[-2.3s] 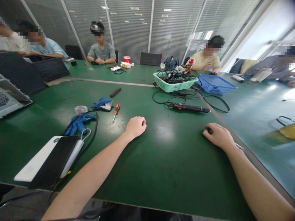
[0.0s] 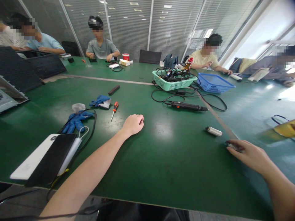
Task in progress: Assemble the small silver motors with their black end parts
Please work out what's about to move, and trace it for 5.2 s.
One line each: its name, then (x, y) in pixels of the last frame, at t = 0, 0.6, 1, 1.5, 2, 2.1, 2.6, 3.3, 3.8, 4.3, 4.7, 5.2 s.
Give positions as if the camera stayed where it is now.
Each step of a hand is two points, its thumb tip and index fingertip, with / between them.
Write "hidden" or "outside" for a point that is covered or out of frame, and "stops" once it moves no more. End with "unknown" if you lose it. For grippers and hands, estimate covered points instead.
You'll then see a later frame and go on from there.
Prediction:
short silver motor with slot: (234, 147) (174, 133) (154, 130) stops
long silver motor with black end: (214, 131) (214, 131) (214, 131) (214, 131) (214, 131) (214, 131) (196, 127) (179, 122) (153, 120) stops
right hand: (226, 148)/(226, 143) (174, 136)/(171, 131) (153, 133)/(149, 128) (152, 133)/(149, 127) (153, 134)/(150, 126) (153, 134)/(151, 126) (198, 129)/(198, 120) (180, 125)/(178, 119) (155, 123)/(152, 118) stops

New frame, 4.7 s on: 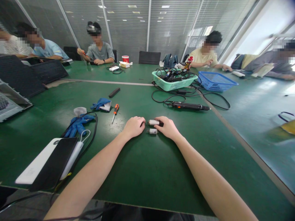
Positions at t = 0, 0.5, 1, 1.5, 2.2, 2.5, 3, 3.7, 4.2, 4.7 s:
short silver motor with slot: (153, 131) (153, 131) (153, 131) (153, 130) (154, 141) stops
left hand: (143, 124)/(144, 124) (143, 124)/(144, 124) (143, 124)/(144, 124) (145, 123)/(147, 121) (149, 126)/(152, 121) (149, 128)/(151, 122) (148, 129)/(150, 122) (140, 121)/(138, 124) (140, 122)/(139, 124) (143, 124)/(142, 125)
right hand: (156, 126)/(154, 120) (157, 127)/(154, 118) (158, 126)/(155, 119) (158, 126)/(155, 122) (158, 144)/(156, 140) (158, 146)/(155, 140) (157, 146)/(154, 138) (157, 145)/(154, 137) (157, 144)/(154, 137) (154, 144)/(152, 137)

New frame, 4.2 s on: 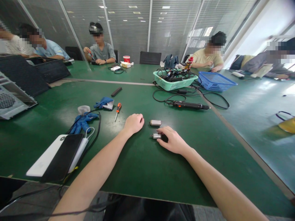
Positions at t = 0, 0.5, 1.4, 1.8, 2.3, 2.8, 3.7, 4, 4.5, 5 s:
left hand: (143, 119)/(142, 121) (145, 121)/(144, 122) (150, 137)/(151, 134) (150, 136)/(150, 134) (150, 136)/(150, 135) (150, 137)/(150, 135) (143, 136)/(148, 135) (143, 136)/(148, 135) (143, 136)/(148, 135) (148, 136)/(148, 136)
right hand: (160, 140)/(156, 133) (157, 139)/(154, 133) (156, 136)/(153, 133) (154, 136)/(153, 134) (156, 136)/(155, 135) (156, 136)/(155, 136) (153, 136)/(152, 136) stops

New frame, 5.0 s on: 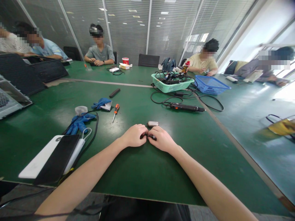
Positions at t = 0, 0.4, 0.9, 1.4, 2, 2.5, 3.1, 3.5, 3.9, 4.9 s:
short silver motor with slot: (153, 138) (157, 137) (189, 137) (215, 139) (217, 138) (216, 138) (216, 137) (202, 140) (169, 139) (159, 139)
right hand: (150, 137)/(150, 138) (154, 137)/(153, 138) (185, 136)/(185, 135) (210, 137)/(212, 138) (212, 136)/(214, 138) (212, 136)/(215, 138) (211, 136)/(213, 137) (197, 139)/(196, 138) (167, 138)/(167, 139) (157, 142)/(156, 136)

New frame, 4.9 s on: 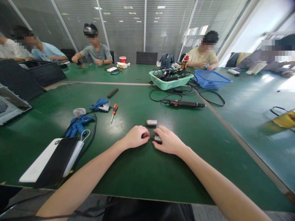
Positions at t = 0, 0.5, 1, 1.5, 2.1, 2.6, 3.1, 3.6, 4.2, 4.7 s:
left hand: (148, 138)/(148, 139) (148, 139)/(148, 138) (148, 139)/(148, 137) (142, 131)/(142, 133) (147, 138)/(146, 139) (147, 138)/(147, 139) (148, 139)/(147, 139) (147, 139)/(147, 138) (147, 140)/(147, 138) (141, 130)/(141, 132)
right hand: (155, 141)/(154, 136) (156, 141)/(154, 137) (154, 140)/(151, 136) (154, 140)/(152, 135) (153, 141)/(151, 136) (153, 141)/(151, 136) (153, 141)/(150, 137) (153, 141)/(150, 136) (153, 141)/(151, 135) (157, 132)/(158, 134)

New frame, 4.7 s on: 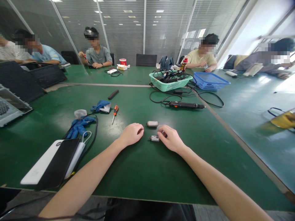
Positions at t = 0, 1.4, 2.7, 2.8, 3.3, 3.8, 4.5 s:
left hand: (142, 131)/(142, 133) (142, 131)/(143, 131) (148, 141)/(147, 140) stops
right hand: (159, 133)/(159, 135) (160, 133)/(158, 135) (152, 142)/(151, 139) stops

